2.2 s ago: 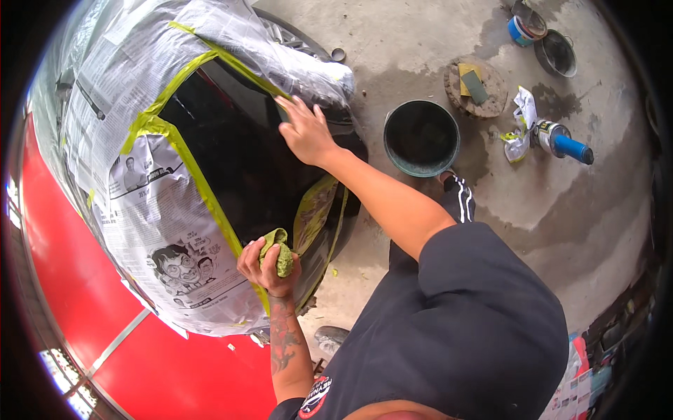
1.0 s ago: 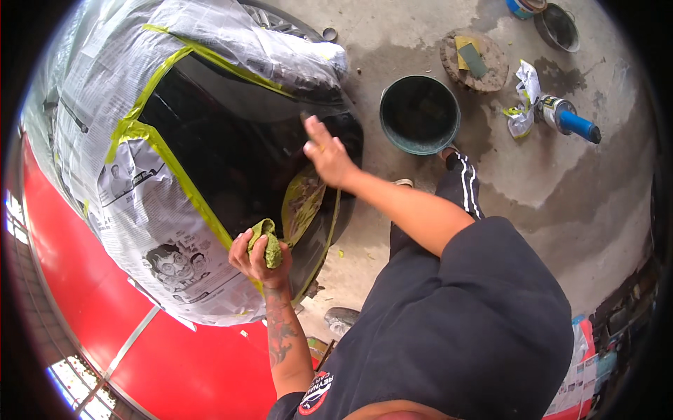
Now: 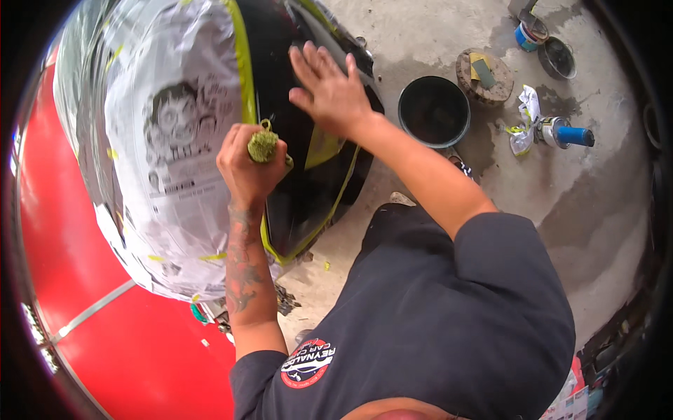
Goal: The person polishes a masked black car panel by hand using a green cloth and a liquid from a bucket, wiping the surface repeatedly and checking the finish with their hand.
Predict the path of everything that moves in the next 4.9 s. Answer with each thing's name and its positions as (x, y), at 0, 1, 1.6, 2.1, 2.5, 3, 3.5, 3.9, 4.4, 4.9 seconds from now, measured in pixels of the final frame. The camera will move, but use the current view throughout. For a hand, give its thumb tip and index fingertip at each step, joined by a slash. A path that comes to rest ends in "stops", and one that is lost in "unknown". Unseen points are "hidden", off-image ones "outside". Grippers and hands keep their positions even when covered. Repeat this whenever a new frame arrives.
green cloth: (264, 146) (352, 215) (428, 119) (429, 119) (430, 118) (419, 50) (277, 138) (270, 244) (287, 313) hidden
gray sandpaper block: (388, 104) (477, 182) (476, 338) (501, 360) (493, 388) (497, 326) (535, 234) (324, 199) (295, 176) (289, 160)
left hand: (277, 139)/(263, 131) (363, 208)/(352, 201) (434, 118)/(427, 110) (427, 127)/(423, 126) (434, 116)/(432, 116) (418, 63)/(412, 33) (275, 153)/(289, 126) (269, 252)/(277, 238) (292, 316)/(283, 305) (318, 314)/(315, 306)
right hand: (293, 94)/(296, 51) (484, 168)/(482, 164) (487, 330)/(478, 338) (509, 355)/(499, 366) (504, 372)/(493, 379) (504, 319)/(496, 320) (527, 228)/(535, 218) (330, 218)/(329, 191) (278, 201)/(281, 168) (269, 184)/(276, 151)

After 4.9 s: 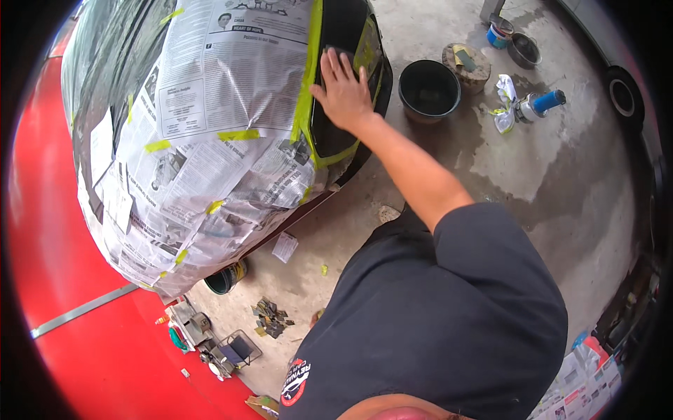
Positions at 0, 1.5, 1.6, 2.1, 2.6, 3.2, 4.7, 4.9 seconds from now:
green cloth: hidden hidden (315, 298) (297, 298) (298, 295) (302, 292) stops
gray sandpaper block: (336, 61) (335, 59) (335, 86) (333, 136) (329, 126) (328, 123) (333, 116) (335, 96)
right hand: (312, 86)/(326, 54) (321, 94)/(321, 59) (322, 125)/(317, 91) (322, 162)/(321, 129) (317, 156)/(318, 122) (312, 152)/(316, 117) (318, 147)/(324, 112) (316, 126)/(324, 93)

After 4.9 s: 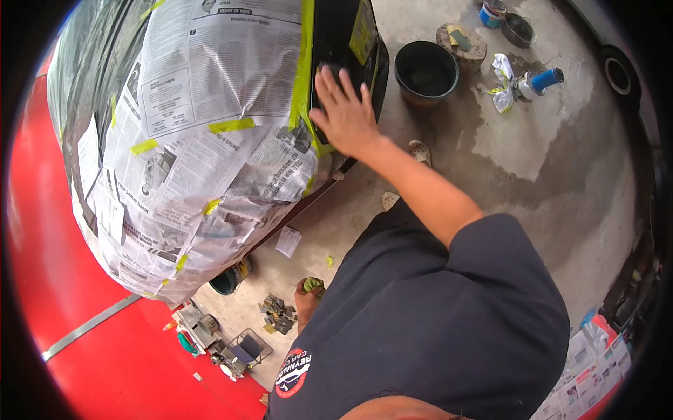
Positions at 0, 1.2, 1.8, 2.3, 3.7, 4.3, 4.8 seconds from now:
green cloth: (313, 286) (320, 291) (318, 282) (320, 275) (305, 10) (308, 104) (334, 291)
gray sandpaper block: (331, 79) (331, 99) (332, 109) (329, 103) (328, 88) hidden hidden
left hand: (319, 284)/(310, 274) (323, 290)/(315, 281) (324, 279)/(315, 270) (324, 274)/(316, 263) (310, 14)/outside (310, 120)/(295, 88) (340, 287)/(330, 281)
right hand: (313, 113)/(319, 76) (342, 127)/(323, 98) (334, 130)/(319, 101) (333, 124)/(317, 92) (331, 95)/(311, 62) (310, 23)/outside outside

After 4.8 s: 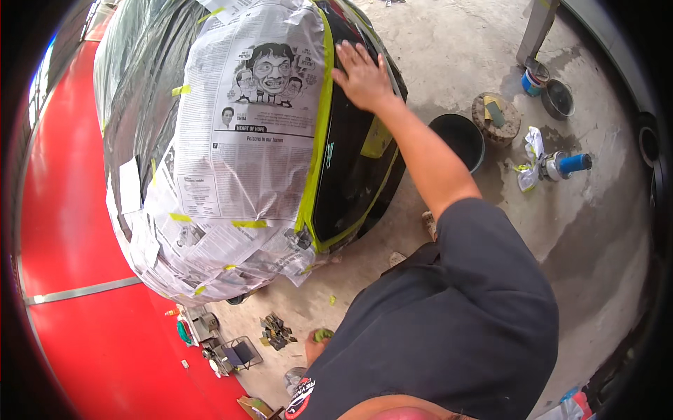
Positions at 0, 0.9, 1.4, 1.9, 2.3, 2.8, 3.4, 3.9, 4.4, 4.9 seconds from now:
green cloth: (323, 336) (309, 320) (310, 325) (308, 323) (309, 323) (306, 320) (309, 318) (312, 319) (316, 320) (318, 323)
gray sandpaper block: hidden (334, 205) (334, 217) (332, 200) (337, 203) (350, 177) (343, 195) (352, 168) (362, 122) (373, 96)
left hand: (329, 334)/(322, 327) (311, 319)/(305, 308) (314, 327)/(310, 317) (311, 323)/(306, 312) (312, 325)/(309, 314) (309, 321)/(306, 311) (313, 319)/(310, 310) (317, 319)/(314, 309) (324, 319)/(318, 312) (326, 322)/(318, 315)
right hand: (331, 77)/(338, 49) (325, 236)/(321, 208) (327, 245)/(324, 218) (322, 228)/(320, 199) (322, 229)/(326, 199) (326, 207)/(341, 175) (325, 219)/(337, 187) (331, 189)/(347, 156) (340, 145)/(357, 114) (351, 105)/(372, 83)

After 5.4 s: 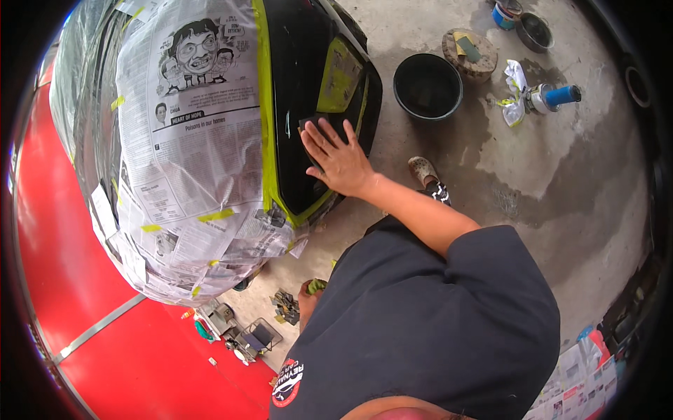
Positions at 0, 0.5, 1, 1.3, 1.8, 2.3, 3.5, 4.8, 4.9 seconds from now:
green cloth: (317, 287) (317, 289) (315, 293) (316, 286) (322, 288) (321, 288) (319, 289) (318, 302) (313, 298)
gray sandpaper block: (314, 130) (310, 191) (307, 185) (309, 187) (300, 147) (301, 137) (298, 99) (296, 152) (301, 178)
right hand: (309, 169)/(304, 130) (318, 219)/(298, 197) (310, 217)/(293, 193) (308, 219)/(294, 191) (294, 179)/(287, 145) (286, 172)/(287, 135) (279, 138)/(281, 95) (289, 195)/(280, 158) (300, 218)/(286, 185)

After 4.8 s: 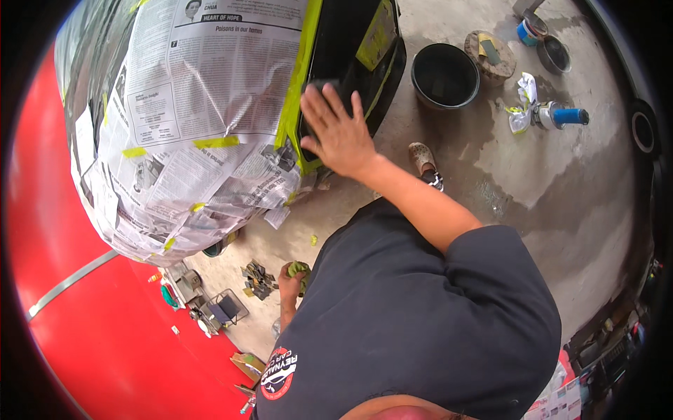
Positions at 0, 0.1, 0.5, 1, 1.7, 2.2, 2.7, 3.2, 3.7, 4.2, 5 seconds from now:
green cloth: (300, 273) (295, 267) (293, 267) (289, 263) (288, 258) (293, 257) (296, 257) (296, 260) (299, 262) (304, 263) hidden
gray sandpaper block: (322, 94) (319, 124) (321, 129) (322, 136) (323, 139) (326, 102) (332, 84) (324, 115) (334, 69) (395, 81) (467, 105)
left hand: (303, 270)/(295, 260) (297, 266)/(290, 255) (297, 266)/(290, 255) (293, 263)/(287, 252) (291, 259)/(285, 247) (297, 258)/(291, 247) stops
right hand: (302, 139)/(303, 96) (308, 168)/(302, 129) (307, 166)/(307, 129) (309, 172)/(309, 135) (306, 178)/(311, 139) (303, 144)/(311, 100) (301, 121)/(317, 78) (302, 151)/(311, 108) (303, 110)/(320, 63) outside (471, 97)/(469, 86)

